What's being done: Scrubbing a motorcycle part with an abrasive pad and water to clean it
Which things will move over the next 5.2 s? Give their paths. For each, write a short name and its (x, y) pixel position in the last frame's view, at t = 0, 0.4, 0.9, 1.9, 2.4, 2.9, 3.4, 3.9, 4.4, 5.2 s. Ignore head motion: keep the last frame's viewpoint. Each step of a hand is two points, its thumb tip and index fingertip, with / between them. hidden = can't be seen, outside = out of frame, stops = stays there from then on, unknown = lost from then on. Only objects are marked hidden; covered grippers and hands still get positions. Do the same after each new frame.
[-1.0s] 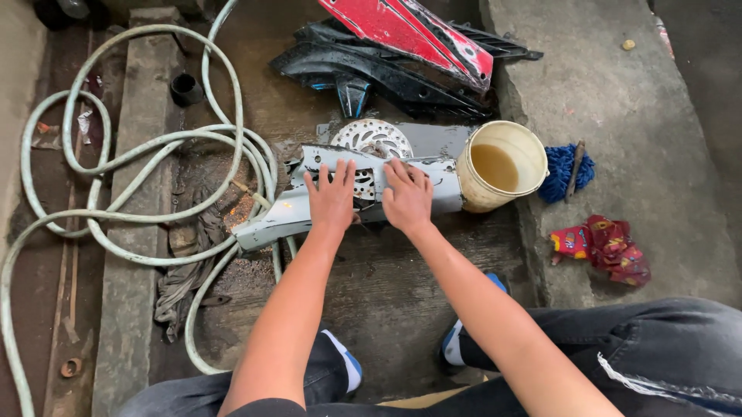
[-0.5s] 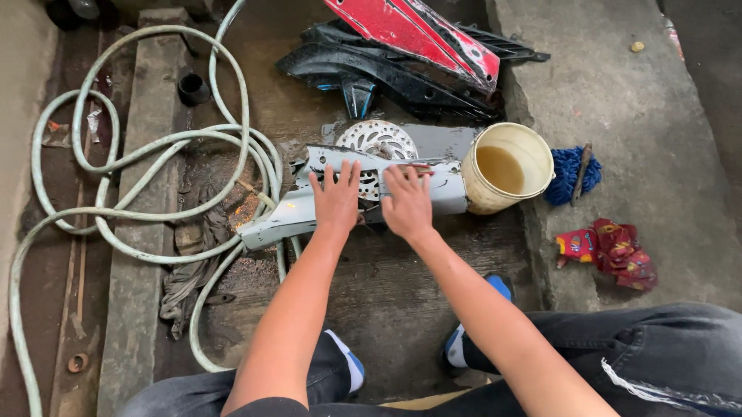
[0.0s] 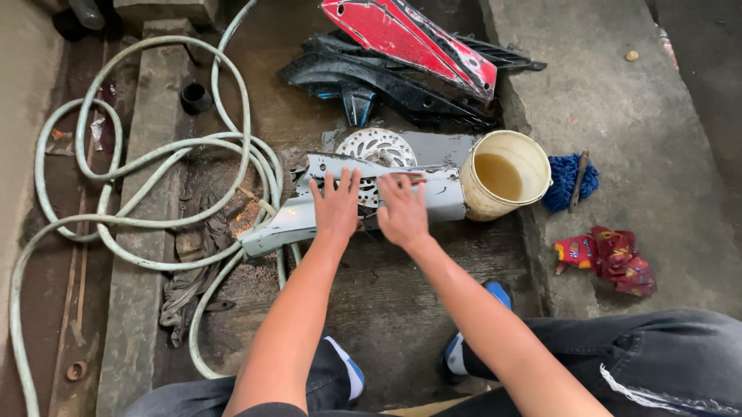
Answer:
small brown abrasive pad: (407, 180) (448, 175) (453, 176) (450, 185) (432, 188) (417, 193) (412, 197) (407, 195) (403, 195) (458, 182)
right hand: (384, 209)/(377, 182) (421, 197)/(416, 172) (430, 195)/(421, 177) (427, 202)/(416, 187) (415, 209)/(401, 194) (401, 217)/(387, 197) (393, 228)/(383, 203) (386, 230)/(378, 201) (384, 231)/(374, 202) (436, 198)/(438, 172)

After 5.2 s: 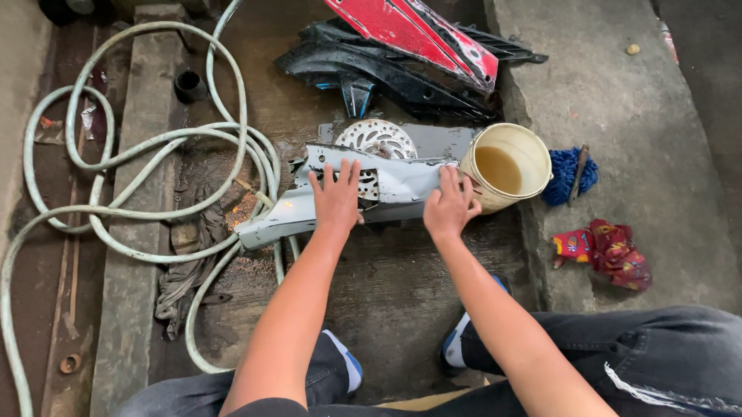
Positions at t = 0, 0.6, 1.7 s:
left hand: (359, 220)/(356, 161) (358, 220)/(356, 162) (360, 212)/(367, 193)
right hand: (438, 193)/(441, 167) (431, 185)/(434, 159) (461, 180)/(472, 165)

